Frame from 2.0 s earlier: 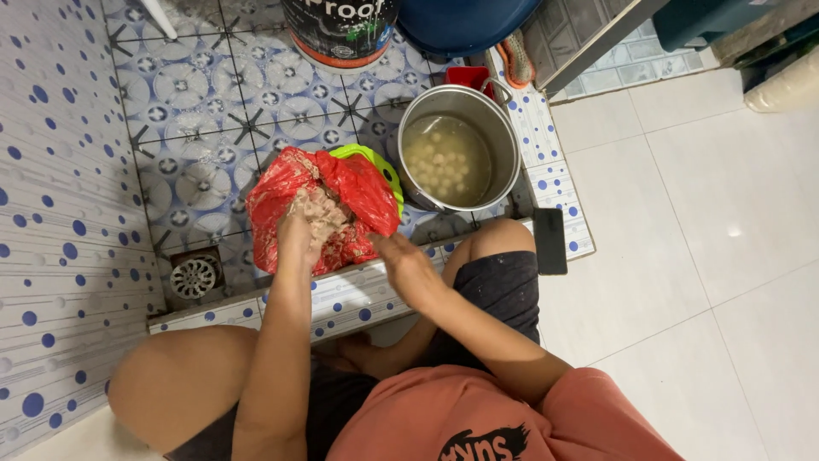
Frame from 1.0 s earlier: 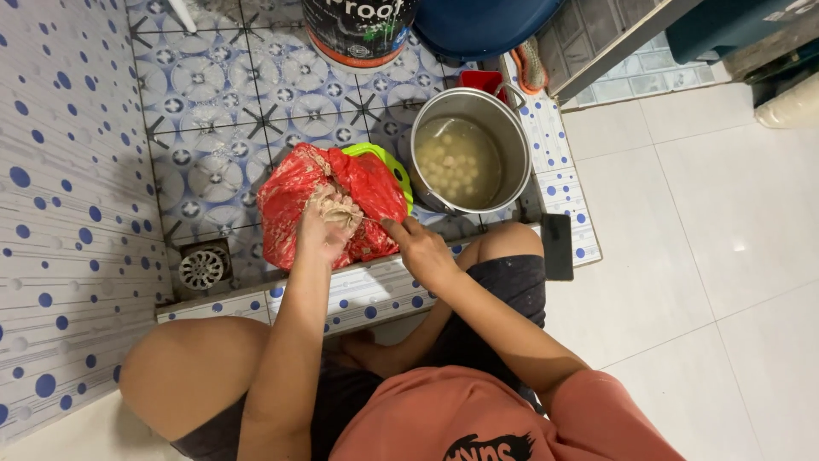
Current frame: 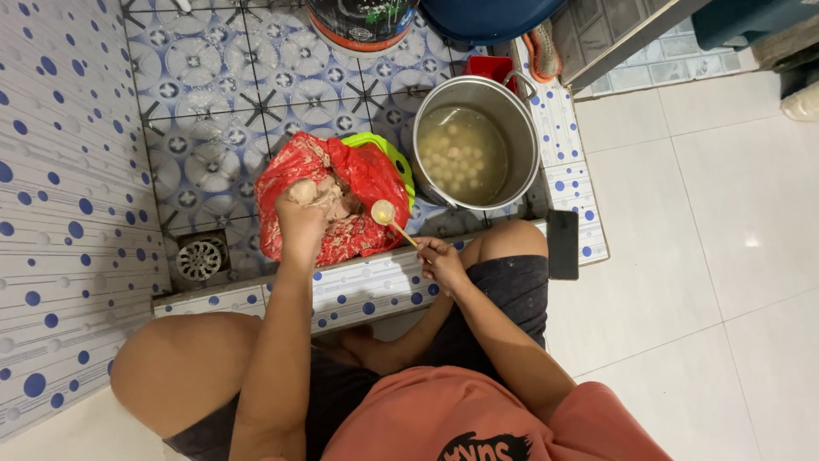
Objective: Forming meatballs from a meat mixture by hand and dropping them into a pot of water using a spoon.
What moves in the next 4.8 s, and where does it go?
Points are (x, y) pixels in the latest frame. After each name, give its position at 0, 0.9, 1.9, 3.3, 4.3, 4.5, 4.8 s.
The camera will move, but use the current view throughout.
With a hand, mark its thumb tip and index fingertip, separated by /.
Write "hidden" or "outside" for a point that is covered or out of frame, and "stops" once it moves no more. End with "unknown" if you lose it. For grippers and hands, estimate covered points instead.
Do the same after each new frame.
gold long-handled spoon: (394, 225) (393, 224) (394, 224) (395, 222) (397, 183) (378, 177) (354, 181)
lump of pale meat mixture: (315, 200) (333, 204) (332, 204) (331, 202) (330, 196) (338, 199) (340, 200)
pale round meatball: (302, 191) (319, 194) (316, 196) (321, 195) (321, 193) (326, 193) (327, 190)
left hand: (337, 197)/(322, 192) (347, 193)/(340, 195) (352, 199)/(340, 200) (352, 183)/(347, 194) (352, 182)/(346, 194) (364, 198)/(346, 184) (362, 201)/(345, 202)
right hand: (419, 246)/(413, 239) (416, 243)/(410, 238) (416, 242)/(412, 237) (417, 241)/(412, 237) (428, 214)/(419, 205) (420, 213)/(409, 201) (403, 217)/(389, 204)

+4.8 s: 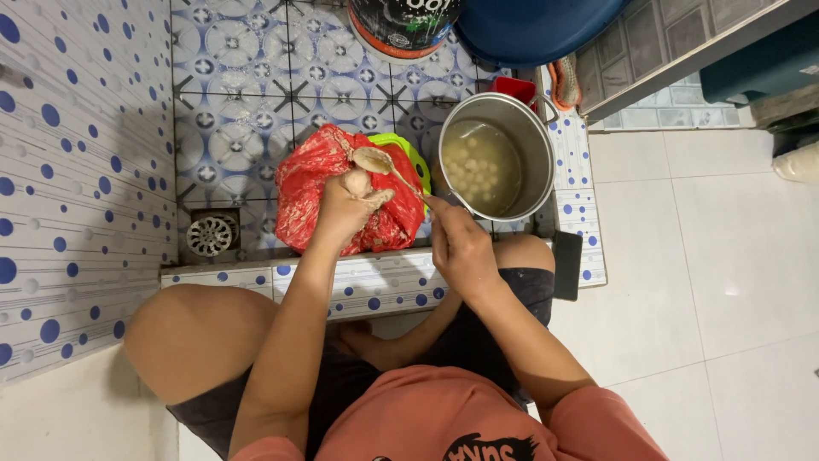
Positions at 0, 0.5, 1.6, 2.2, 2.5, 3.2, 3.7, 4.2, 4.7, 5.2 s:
gold long-handled spoon: (394, 174) (382, 193) (505, 155) (510, 151) (512, 150) (509, 174) stops
lump of pale meat mixture: (367, 193) hidden (362, 186) (362, 186) (362, 186) (362, 186) (357, 188) (353, 198) (346, 204) (343, 206)
pale round meatball: (357, 182) (354, 186) (495, 147) hidden hidden hidden hidden hidden hidden hidden
left hand: (389, 196)/(372, 196) (377, 194)/(370, 197) (357, 208)/(360, 208) (362, 211)/(360, 211) (338, 199)/(332, 195) (413, 200)/(407, 176) (371, 201)/(356, 190) (344, 230)/(359, 214) (324, 241)/(325, 239) (333, 242)/(333, 244)
right hand: (436, 215)/(425, 201) (414, 225)/(400, 212) (518, 174)/(512, 169) (520, 169)/(516, 165) (524, 168)/(521, 166) (522, 200)/(517, 195) stops

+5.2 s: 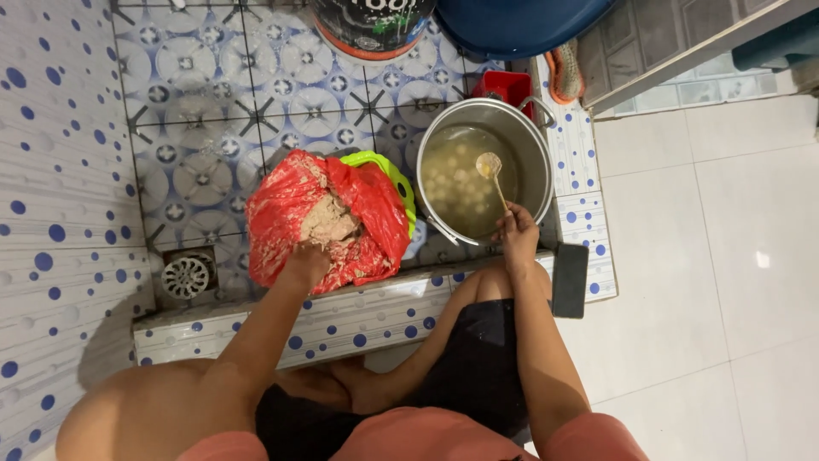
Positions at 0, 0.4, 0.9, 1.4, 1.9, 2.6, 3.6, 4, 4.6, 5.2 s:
gold long-handled spoon: (495, 179) (494, 180) (493, 180) (490, 180) (492, 180) (494, 179) (493, 177) (496, 176) (504, 182) (529, 236)
lump of pale meat mixture: (328, 223) (328, 223) (330, 222) (325, 220) (324, 218) (326, 218) (331, 213) (332, 216) (290, 231) (257, 310)
left hand: (321, 258)/(322, 258) (321, 258)/(322, 258) (336, 245)/(335, 242) (326, 253)/(332, 245) (322, 260)/(322, 253) (316, 263)/(316, 245) (319, 255)/(324, 245) (324, 235)/(318, 218) (275, 192)/(273, 204) (187, 236)/(234, 264)
right hand: (511, 211)/(504, 203) (510, 210)/(504, 204) (510, 211)/(504, 204) (508, 211)/(502, 204) (508, 210)/(502, 204) (510, 211)/(504, 203) (510, 208)/(503, 201) (511, 208)/(504, 202) (516, 211)/(510, 203) (536, 274)/(532, 279)

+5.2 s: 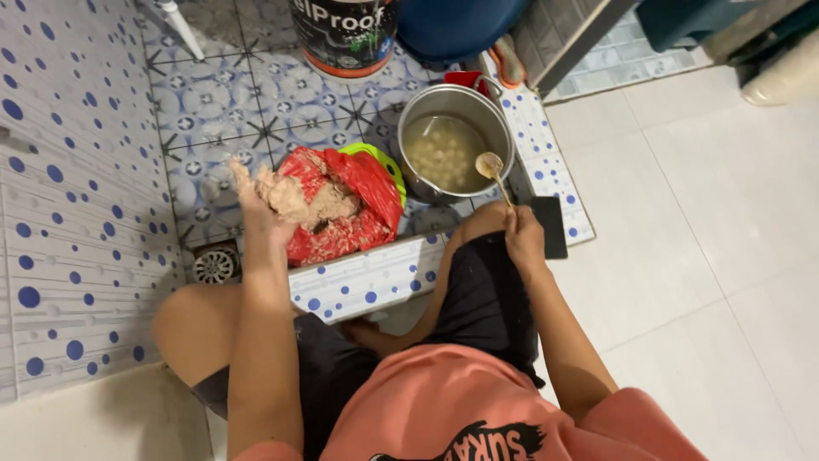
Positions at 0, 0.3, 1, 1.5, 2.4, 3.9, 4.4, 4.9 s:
gold long-handled spoon: (498, 179) (477, 206) (455, 182) (497, 170) (510, 154) (493, 142) (493, 137) (432, 130)
lump of pale meat mixture: (282, 195) (278, 209) (271, 223) (285, 217) (336, 151) (329, 149) (334, 161) (337, 160)
left hand: (229, 161)/(262, 183) (268, 189)/(262, 168) (242, 180)/(260, 201) (288, 195)/(282, 188) (357, 135)/(340, 127) (352, 139)/(340, 127) (354, 146)/(334, 150) (358, 147)/(347, 138)
right hand: (509, 210)/(508, 218) (487, 245)/(495, 241) (480, 219)/(482, 220) (482, 203)/(492, 214) (491, 178)/(499, 187) (480, 168)/(486, 176) (482, 166)/(484, 176) (446, 161)/(435, 159)

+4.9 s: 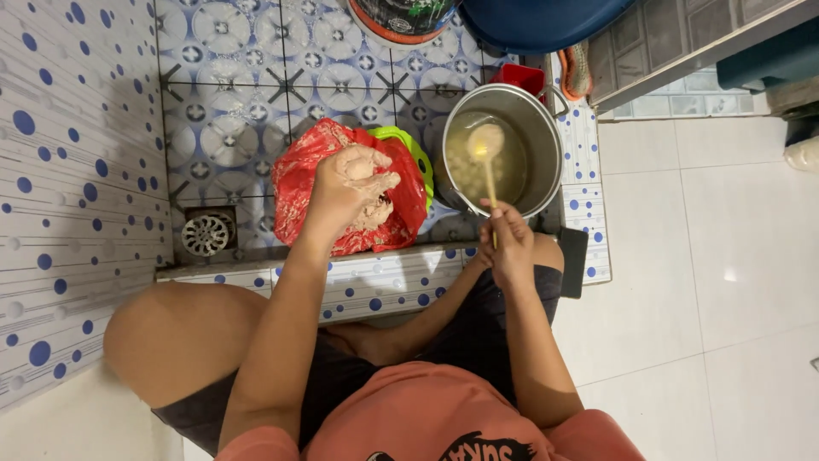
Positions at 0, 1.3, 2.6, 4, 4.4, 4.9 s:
gold long-handled spoon: (489, 166) (442, 182) (398, 173) (494, 139) (484, 169) (491, 180)
lump of pale meat mixture: (367, 195) (373, 200) (369, 203) (358, 185) (355, 189) (355, 181)
left hand: (396, 183)/(384, 166) (397, 181)/(373, 187) (388, 183)/(386, 180) (348, 196)/(350, 180) (358, 213)/(342, 202) (343, 138)/(354, 159)
right hand: (497, 210)/(483, 203) (467, 223)/(451, 217) (426, 209)/(416, 193) (507, 166)/(502, 156) (499, 178)/(493, 174) (514, 193)/(505, 190)

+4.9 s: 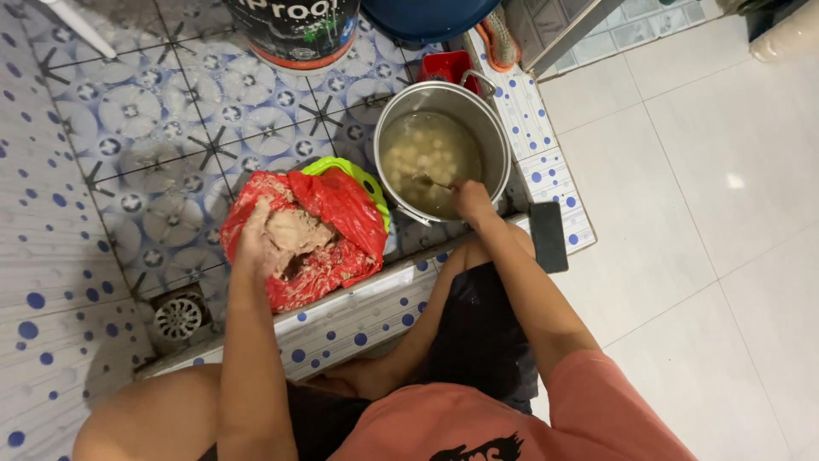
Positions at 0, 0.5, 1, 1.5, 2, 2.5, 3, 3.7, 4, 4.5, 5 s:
gold long-handled spoon: (433, 183) (450, 172) stops
lump of pale meat mixture: (289, 234) (271, 230) (295, 233) (297, 239) (288, 239) (292, 237) (286, 243) (291, 238) stops
left hand: (262, 198)/(280, 213) (261, 213)/(252, 204) (282, 212)/(280, 215) (310, 216)/(295, 208) (288, 213)/(291, 222) (309, 221)/(299, 217) (284, 207)/(289, 222) (316, 224)/(298, 231) (319, 222)/(308, 216) (322, 225)/(297, 241) (321, 227)/(309, 219)
right hand: (458, 189)/(450, 188) (472, 196)/(466, 191) stops

